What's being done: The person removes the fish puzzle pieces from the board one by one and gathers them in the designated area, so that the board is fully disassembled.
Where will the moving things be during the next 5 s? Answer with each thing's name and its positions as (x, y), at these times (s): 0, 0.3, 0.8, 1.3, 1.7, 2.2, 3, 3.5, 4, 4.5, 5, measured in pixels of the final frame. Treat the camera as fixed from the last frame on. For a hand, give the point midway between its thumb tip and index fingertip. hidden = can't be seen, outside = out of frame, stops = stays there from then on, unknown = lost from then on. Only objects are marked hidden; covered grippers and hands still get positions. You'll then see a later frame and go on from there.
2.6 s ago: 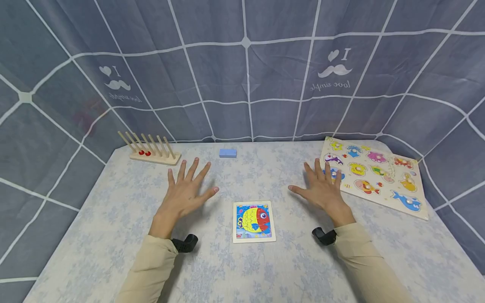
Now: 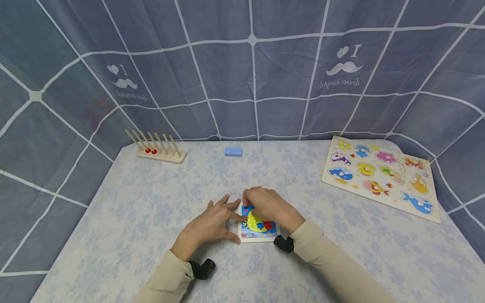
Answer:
blue corner jigsaw piece: (247, 210) (247, 210) (247, 209) (247, 209) (247, 208) (244, 211) (281, 211) (294, 212) stops
right hand: (248, 209) (247, 210) (246, 211) (245, 209) (244, 209) (240, 210) (277, 207) (290, 209) (289, 209) (288, 203) (254, 203)

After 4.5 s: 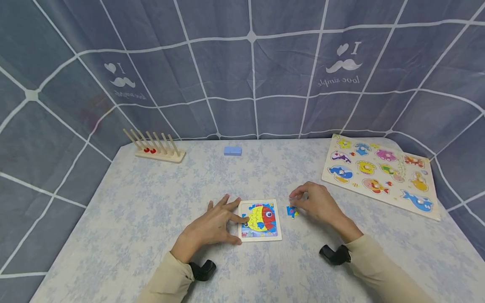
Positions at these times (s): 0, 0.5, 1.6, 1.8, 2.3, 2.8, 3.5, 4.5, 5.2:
blue, yellow and pink edge jigsaw piece: (258, 208) (258, 208) (257, 206) (256, 208) (258, 210) (258, 207) (268, 208) (306, 210) (308, 210)
right hand: (288, 202) (254, 203) (254, 210) (255, 213) (253, 214) (249, 208) (265, 205) (304, 206) (304, 207)

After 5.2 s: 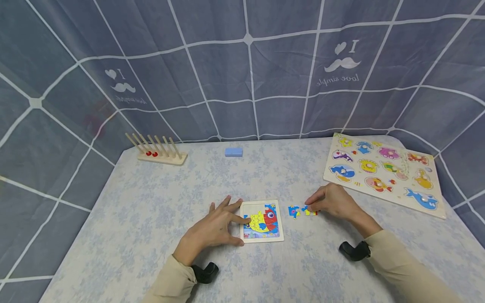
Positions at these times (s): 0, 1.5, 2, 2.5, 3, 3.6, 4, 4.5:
right hand: (305, 207) (270, 199) (266, 200) (267, 201) (268, 200) (267, 202) (263, 206) (264, 211)

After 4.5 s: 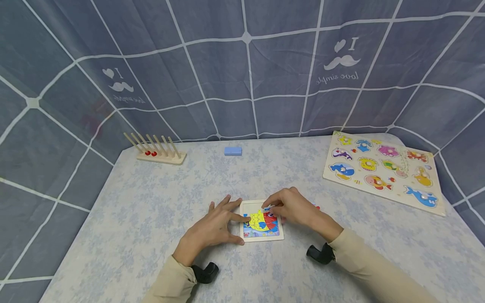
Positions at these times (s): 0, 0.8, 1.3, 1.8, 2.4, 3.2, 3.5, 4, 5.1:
red and blue fish-eye jigsaw piece: (268, 210) (288, 205) (322, 208) (327, 208) stops
right hand: (264, 210) (285, 204) (317, 203) (320, 204) (321, 205) (321, 203) (314, 198) (257, 215) (249, 221)

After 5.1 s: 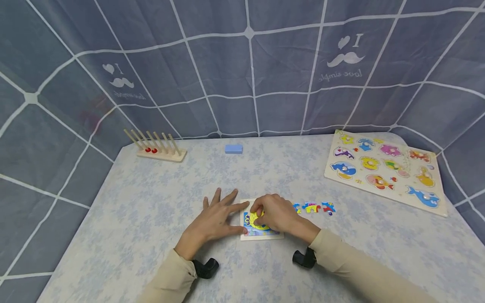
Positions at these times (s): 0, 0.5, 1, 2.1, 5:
blue and yellow fish-tail jigsaw piece: (248, 219) (248, 219) (248, 218) (251, 217) (297, 225)
right hand: (249, 220) (250, 220) (251, 219) (249, 215) (285, 216)

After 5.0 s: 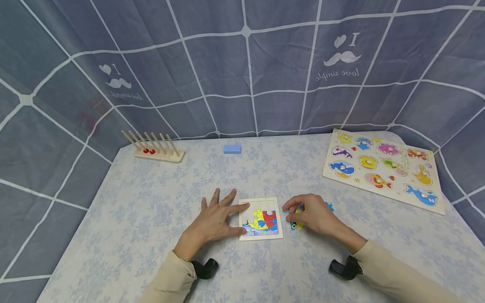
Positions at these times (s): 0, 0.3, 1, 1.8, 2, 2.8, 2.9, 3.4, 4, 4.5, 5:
yellow fish-body jigsaw piece: (259, 218) (259, 218) (260, 218) (260, 223) (260, 224) (260, 215) (262, 214) (280, 215) (309, 220) (313, 221) (314, 223)
right hand: (283, 215) (265, 214) (261, 217) (259, 224) (259, 227) (259, 212) (260, 212) (280, 210) (308, 217) (312, 218) (313, 222)

